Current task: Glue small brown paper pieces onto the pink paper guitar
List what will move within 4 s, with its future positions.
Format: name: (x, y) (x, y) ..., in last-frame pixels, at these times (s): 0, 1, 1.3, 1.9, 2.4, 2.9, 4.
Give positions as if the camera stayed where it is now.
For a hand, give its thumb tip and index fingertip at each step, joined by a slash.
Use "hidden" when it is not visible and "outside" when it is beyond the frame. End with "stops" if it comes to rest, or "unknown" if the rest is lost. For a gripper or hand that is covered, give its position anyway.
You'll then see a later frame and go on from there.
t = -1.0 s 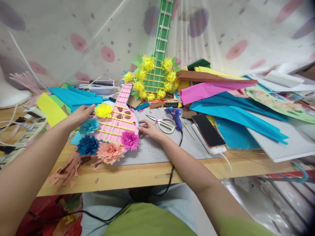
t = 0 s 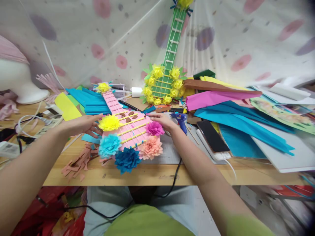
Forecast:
left hand: (106, 115)/(106, 122) (123, 113)/(119, 113) (129, 116)/(127, 116) (132, 117)/(130, 117) (129, 117)/(129, 112) (130, 118)/(129, 111) (131, 119)/(128, 112)
right hand: (149, 120)/(146, 117) (167, 100)/(166, 102) (190, 107)/(185, 109) (179, 111)/(182, 112) (175, 115)/(179, 116) (173, 118)/(178, 117) (134, 116)/(131, 112)

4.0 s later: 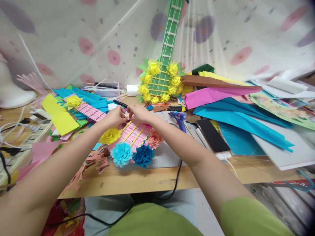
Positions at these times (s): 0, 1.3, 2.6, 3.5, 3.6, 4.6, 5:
blue hot glue gun: (180, 118) (180, 118) hidden (181, 114) (181, 112) (163, 121) (163, 121)
small brown paper piece: hidden hidden hidden (137, 118) (137, 118) (142, 121) (143, 121)
left hand: (128, 121)/(124, 114) (130, 120)/(126, 112) (124, 118)/(119, 113) (139, 120)/(132, 116) (139, 121)/(133, 117) (146, 123)/(137, 118) (146, 123)/(138, 118)
right hand: (130, 118)/(127, 114) (130, 120)/(129, 113) (147, 104)/(145, 102) (174, 116)/(177, 119) (173, 116)/(174, 117) (158, 127)/(158, 125) (158, 127)/(159, 126)

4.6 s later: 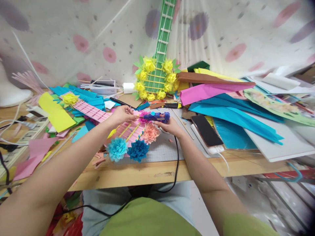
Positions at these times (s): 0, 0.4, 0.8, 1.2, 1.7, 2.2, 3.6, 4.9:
blue hot glue gun: (157, 117) (158, 116) (163, 114) (174, 112) (174, 112) (174, 110) stops
small brown paper piece: (137, 117) (138, 117) (139, 116) (128, 108) (131, 105) (135, 108) stops
left hand: (141, 119)/(132, 114) (141, 119)/(133, 114) (142, 119)/(135, 114) (132, 111)/(125, 106) (130, 106)/(131, 103) (133, 105)/(136, 107) (132, 114)/(138, 110) (132, 112)/(137, 108)
right hand: (153, 123)/(153, 121) (153, 122)/(154, 122) (157, 118)/(160, 122) (168, 114)/(172, 116) (176, 108)/(184, 104) (174, 110)/(180, 108) (174, 110)/(177, 109) (174, 111)/(177, 110)

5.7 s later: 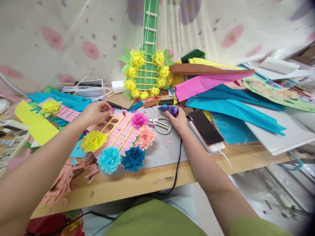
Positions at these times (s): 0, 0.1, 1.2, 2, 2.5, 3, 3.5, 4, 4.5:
blue hot glue gun: (170, 110) (170, 110) (169, 111) (158, 119) (158, 119) (158, 118) (159, 119) (172, 109) (171, 110)
small brown paper piece: hidden hidden (112, 114) (131, 119) (134, 118) (134, 119) (135, 119) (123, 115) hidden
left hand: (112, 113)/(110, 111) (112, 118)/(112, 116) (114, 118)/(113, 114) (134, 123)/(129, 116) (136, 122)/(131, 115) (137, 123)/(132, 115) (138, 122)/(132, 114) (125, 118)/(118, 110) unknown
right hand: (166, 112)/(172, 110) (166, 113)/(172, 110) (165, 114)/(170, 114) (153, 126)/(156, 125) (153, 125)/(158, 127) (154, 125)/(157, 124) (154, 125)/(156, 123) (165, 112)/(169, 115) (165, 113)/(168, 114)

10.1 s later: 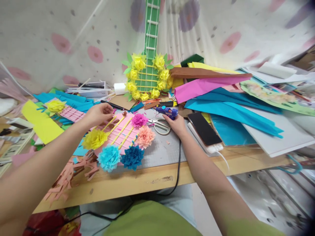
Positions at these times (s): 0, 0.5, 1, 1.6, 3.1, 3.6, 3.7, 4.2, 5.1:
left hand: (114, 114)/(112, 112) (115, 120)/(116, 117) (117, 121)/(115, 115) (117, 122)/(118, 116) (119, 121)/(115, 116) (116, 119)/(113, 112) (116, 119)/(113, 112) (115, 120)/(117, 120) (116, 120)/(117, 120)

